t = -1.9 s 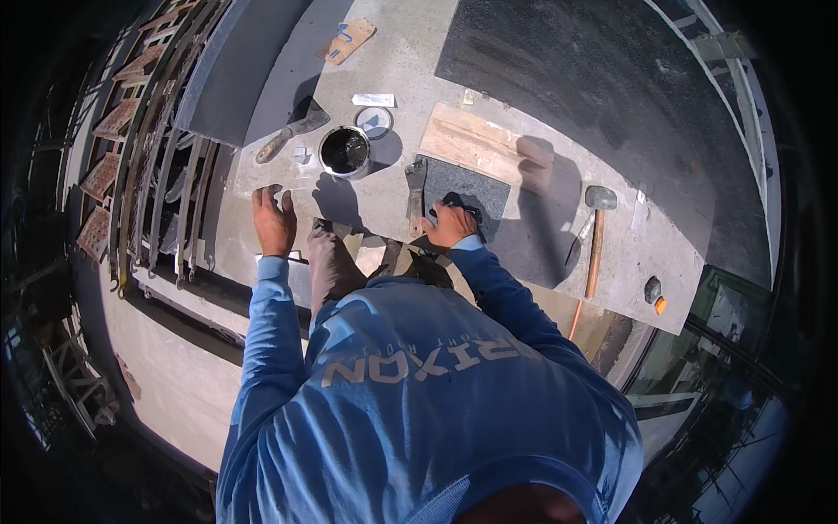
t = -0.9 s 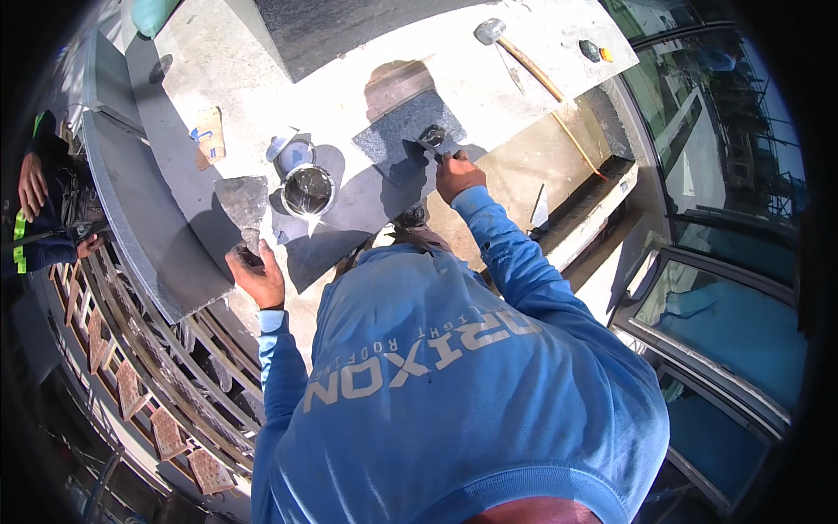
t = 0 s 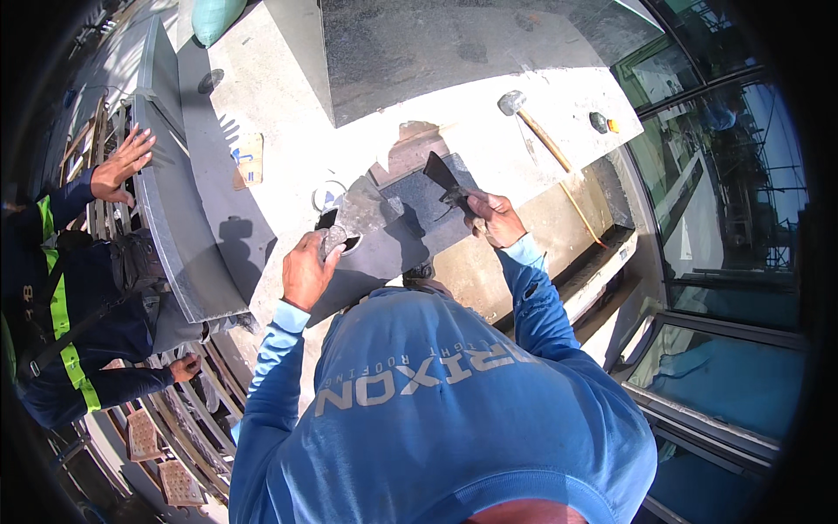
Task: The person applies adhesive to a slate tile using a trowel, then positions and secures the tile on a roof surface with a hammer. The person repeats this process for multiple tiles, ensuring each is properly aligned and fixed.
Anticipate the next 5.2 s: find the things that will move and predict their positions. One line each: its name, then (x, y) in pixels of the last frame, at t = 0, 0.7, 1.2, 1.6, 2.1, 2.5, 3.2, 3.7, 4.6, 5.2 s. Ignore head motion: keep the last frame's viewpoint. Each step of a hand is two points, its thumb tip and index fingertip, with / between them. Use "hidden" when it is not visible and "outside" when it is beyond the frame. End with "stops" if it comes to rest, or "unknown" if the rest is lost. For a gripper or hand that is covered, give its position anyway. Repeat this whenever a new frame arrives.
wide metal scraper: (350, 223) (419, 145) (494, 139) (410, 140) (278, 117) (296, 103) (307, 177) (296, 185) (293, 175) (287, 175)
narrow putty knife: (454, 189) (503, 134) (527, 103) (457, 88) (418, 84) (379, 94) (360, 45) (363, 10) (369, 17) outside
left hand: (340, 248)/(324, 235) (406, 175)/(389, 152) (488, 166)/(468, 152) (394, 171)/(378, 158) (264, 151)/(244, 137) (292, 146)/(267, 121) (293, 215)/(276, 191) (282, 222)/(265, 203) (282, 212)/(262, 194) (276, 210)/(259, 191)
right hand: (470, 201)/(458, 195) (510, 160)/(509, 131) (505, 144)/(496, 120) (445, 128)/(434, 113) (436, 114)/(431, 92) (412, 107)/(388, 115) (388, 66)/(373, 38) (404, 20)/(366, 6) (405, 34)/(376, 13) outside

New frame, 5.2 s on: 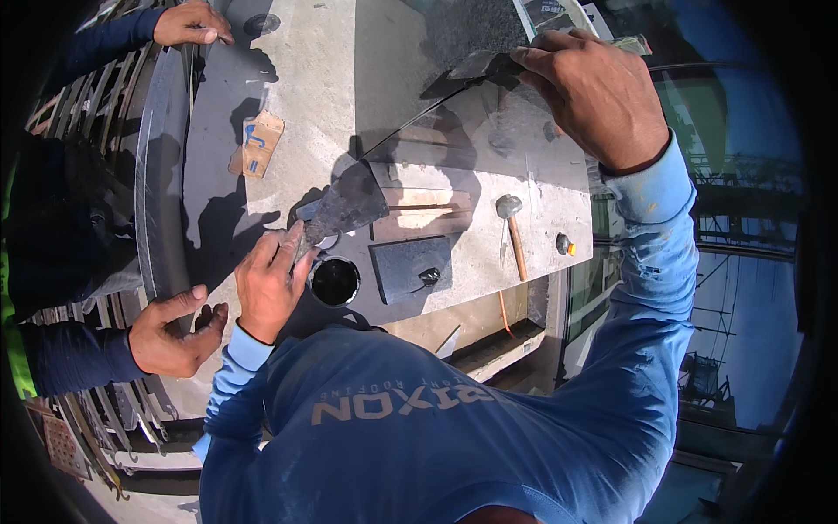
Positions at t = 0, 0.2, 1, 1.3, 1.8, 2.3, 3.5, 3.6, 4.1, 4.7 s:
wide metal scraper: (330, 217) (332, 219) (317, 205) (320, 207) (309, 208) (313, 212) (281, 215) (281, 212) (334, 192) (377, 192)
narrow putty knife: (498, 65) (456, 55) (508, 32) (531, 13) (527, 135) (454, 138) (443, 77) (457, 65) (439, 198) (430, 218)
left hand: (307, 254)/(299, 226) (298, 264)/(295, 237) (292, 246)/(284, 219) (298, 247)/(285, 221) (292, 250)/(278, 226) (296, 257)/(282, 232) (276, 251)/(259, 232) (276, 251)/(258, 232) (311, 228)/(295, 200) (351, 245)/(341, 212)
right hand: (542, 69)/(530, 49) (502, 45)/(493, 40) (509, 30)/(497, 27) (563, 15)/(541, 2) (516, 160)/(538, 137) (450, 164)/(466, 142) (436, 76)/(421, 69) (447, 64)/(435, 56) (439, 218)/(442, 196) (450, 233)/(425, 251)

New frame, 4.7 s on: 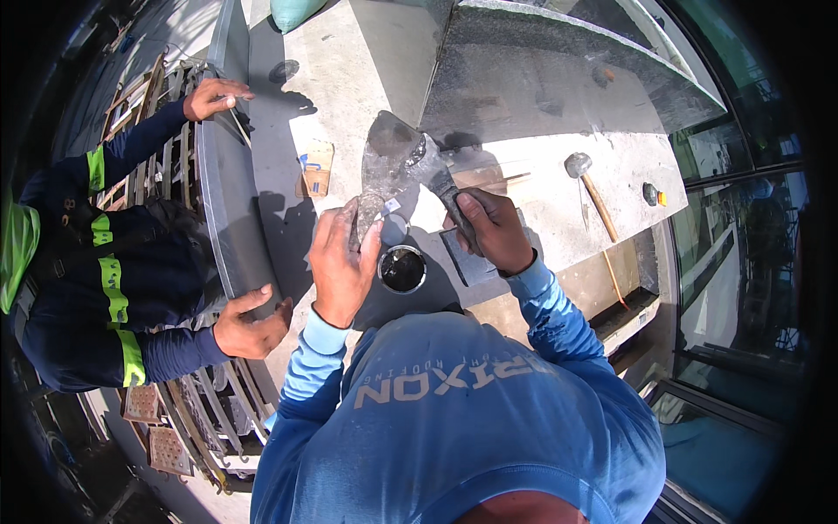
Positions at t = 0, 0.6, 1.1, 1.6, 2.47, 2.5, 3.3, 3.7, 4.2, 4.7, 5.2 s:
wide metal scraper: (382, 178) (383, 222) (420, 225) (362, 218) (344, 235) (344, 235) (342, 224) (337, 224) (327, 225) (292, 228) (259, 237)
narrow putty knife: (443, 186) (515, 271) (496, 287) (487, 212) (498, 85) (499, 87) (478, 79) (446, 121) (406, 152) (370, 95) (372, 27)
left hand: (374, 228)/(356, 203) (374, 256)/(362, 240) (405, 256)/(395, 239) (360, 256)/(346, 243) (347, 271)/(331, 261) (347, 270)/(331, 261) (343, 257)/(327, 247) (340, 257)/(327, 248) (333, 256)/(319, 249) (306, 268)/(291, 253) (280, 285)/(273, 269)
right hand: (463, 194)/(451, 218) (518, 290)/(523, 278) (497, 301)/(500, 291) (501, 223)/(489, 228) (506, 97)/(499, 72) (508, 99)/(502, 73) (496, 96)/(487, 70) (460, 140)/(468, 120) (397, 168)/(404, 165) (375, 83)/(372, 86) (374, 12)/(370, 21)

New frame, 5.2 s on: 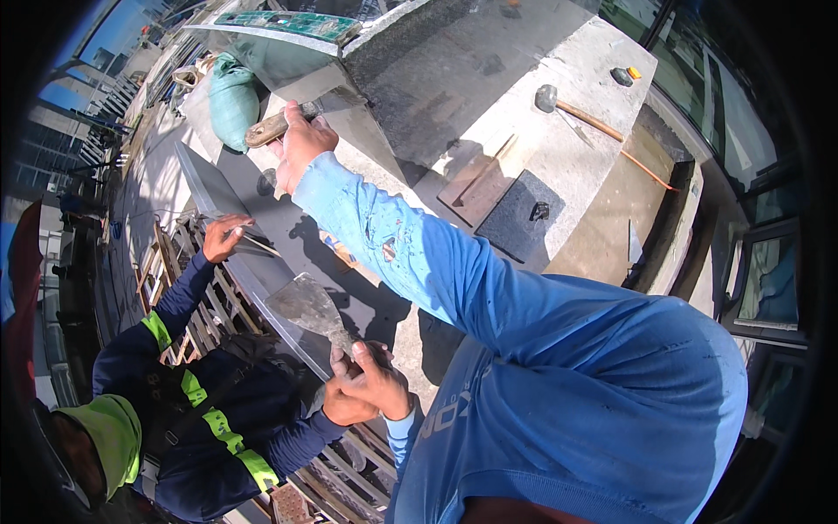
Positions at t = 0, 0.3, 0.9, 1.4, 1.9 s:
wide metal scraper: (323, 320) (323, 318) (357, 306) (351, 312) (361, 287)
narrow putty knife: (301, 114) (346, 170) (403, 106) (419, 116) (427, 141)
left hand: (360, 348)/(349, 338) (355, 342)/(340, 336) (384, 326)/(364, 324) (381, 334)/(363, 332) (388, 315)/(372, 311)
right hand: (293, 104)/(297, 110) (339, 185)/(338, 182) (413, 121)/(403, 90) (426, 131)/(421, 104) (434, 154)/(431, 130)

